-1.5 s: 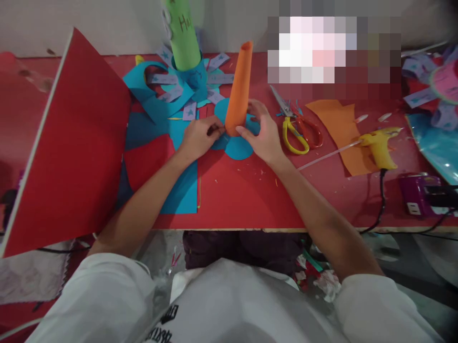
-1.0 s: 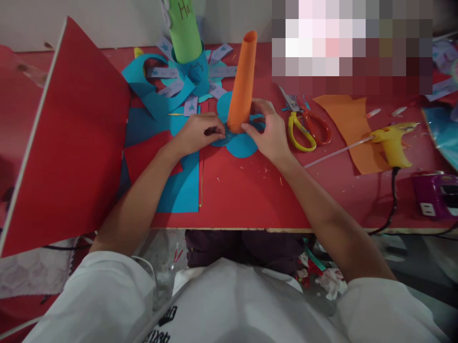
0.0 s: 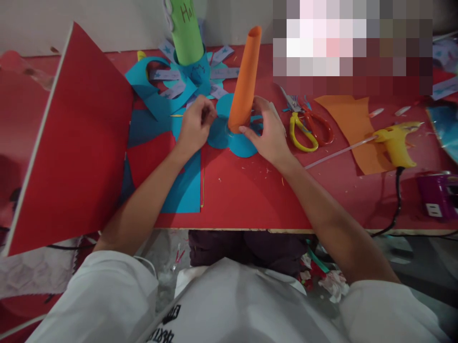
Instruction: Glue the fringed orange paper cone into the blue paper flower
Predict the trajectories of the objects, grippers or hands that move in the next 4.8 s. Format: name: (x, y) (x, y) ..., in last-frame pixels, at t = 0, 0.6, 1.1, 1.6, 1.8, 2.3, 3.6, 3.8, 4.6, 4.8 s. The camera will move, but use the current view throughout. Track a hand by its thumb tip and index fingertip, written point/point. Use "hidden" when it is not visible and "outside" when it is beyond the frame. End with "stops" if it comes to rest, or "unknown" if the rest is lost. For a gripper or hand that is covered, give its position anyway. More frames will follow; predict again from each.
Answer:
left hand: (219, 110)/(216, 116) (224, 109)/(218, 100) (227, 109)/(221, 110) (228, 115)/(227, 114) (233, 122)/(229, 114) (227, 118)/(225, 99) (238, 145)/(242, 102) (240, 145)/(242, 100) (237, 140)/(244, 107) (234, 131)/(240, 108)
right hand: (239, 128)/(243, 101) (234, 131)/(234, 113) (241, 131)/(243, 105) (239, 134)/(244, 109) (240, 132)/(246, 109) unknown

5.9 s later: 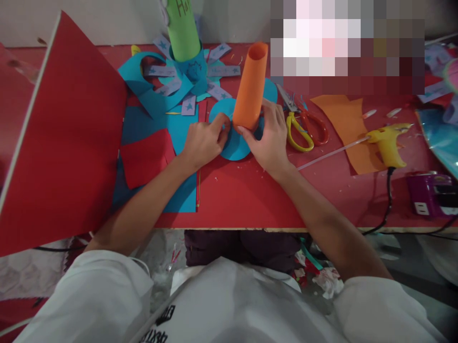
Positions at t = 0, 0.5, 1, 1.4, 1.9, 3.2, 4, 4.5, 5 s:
blue paper flower with orange cone: (245, 121) (249, 119) (247, 119) (252, 116) (257, 114) (258, 115) (250, 122) (245, 126) (236, 115)
left hand: (232, 129)/(228, 126) (239, 129)/(229, 126) (230, 130)/(230, 128) (228, 122)/(221, 126) (221, 103)/(215, 114) (227, 130)/(227, 134) (204, 99)/(218, 92) (236, 126)/(229, 113) (224, 119)/(219, 101)
right hand: (239, 125)/(244, 101) (243, 121)/(253, 99) (238, 127)/(247, 101) (244, 122)/(255, 99) (249, 117)/(263, 98) (250, 118)/(263, 97) unknown

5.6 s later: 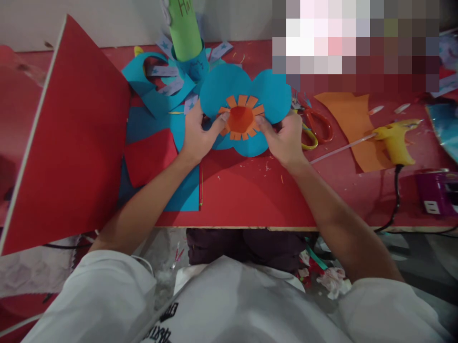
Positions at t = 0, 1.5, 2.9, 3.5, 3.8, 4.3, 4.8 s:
left hand: (228, 120)/(225, 101) (226, 119)/(223, 114) (225, 120)/(223, 113) (225, 116)/(225, 110) (228, 115)/(219, 122) (229, 112)/(212, 125) (232, 120)/(216, 124)

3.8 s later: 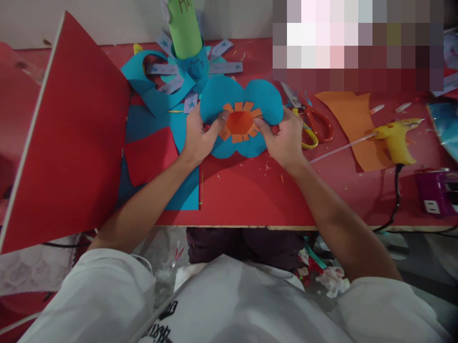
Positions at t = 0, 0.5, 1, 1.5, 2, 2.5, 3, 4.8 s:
blue paper flower with orange cone: (240, 121) (240, 122) (242, 121) (241, 121) (243, 121) (241, 121) (241, 120) (253, 102)
left hand: (228, 114)/(219, 121) (229, 110)/(212, 123) (232, 119)/(216, 122) (227, 111)/(212, 121) (235, 119)/(219, 118) (227, 111)/(215, 123) (221, 108)/(210, 94) (215, 106)/(211, 84)
right hand: (251, 118)/(253, 120) (249, 116)/(252, 119) (248, 114)/(251, 120) (250, 113)/(253, 118) (251, 114)/(253, 118) (249, 114)/(252, 117) (249, 115)/(252, 118) (270, 103)/(271, 118)

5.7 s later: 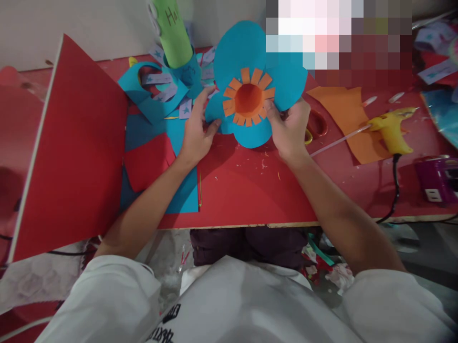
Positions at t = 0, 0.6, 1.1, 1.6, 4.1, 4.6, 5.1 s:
blue paper flower with orange cone: (248, 97) (247, 100) (247, 99) (247, 98) (231, 107) (223, 97) (223, 99)
left hand: (222, 122)/(215, 88) (225, 124)/(214, 89) (220, 119)/(218, 105) (216, 110)/(215, 118) (222, 115)/(200, 133) (217, 108)/(204, 128) (218, 113)/(198, 131)

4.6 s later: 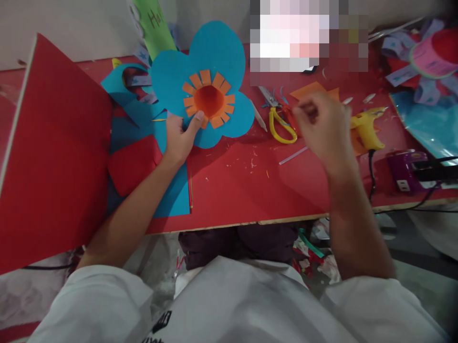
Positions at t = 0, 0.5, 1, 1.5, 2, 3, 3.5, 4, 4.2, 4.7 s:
blue paper flower with orange cone: (209, 99) (209, 101) (218, 108) (213, 101) (210, 102) (212, 103) stops
yellow hot glue gun: (366, 126) (363, 122) (390, 103) (253, 148) (246, 151) (249, 148) (249, 150) (249, 148) stops
left hand: (203, 110)/(192, 129) (205, 115)/(187, 133) (209, 119)/(188, 137) (196, 108)/(184, 134) (196, 109)/(187, 131) stops
right hand: (292, 109)/(296, 114) (348, 144)/(368, 122) (366, 132)/(384, 112) (266, 145)/(255, 140) (252, 152)/(252, 150) (253, 148)/(263, 153) (254, 150)/(258, 152) (250, 153)/(254, 150) stops

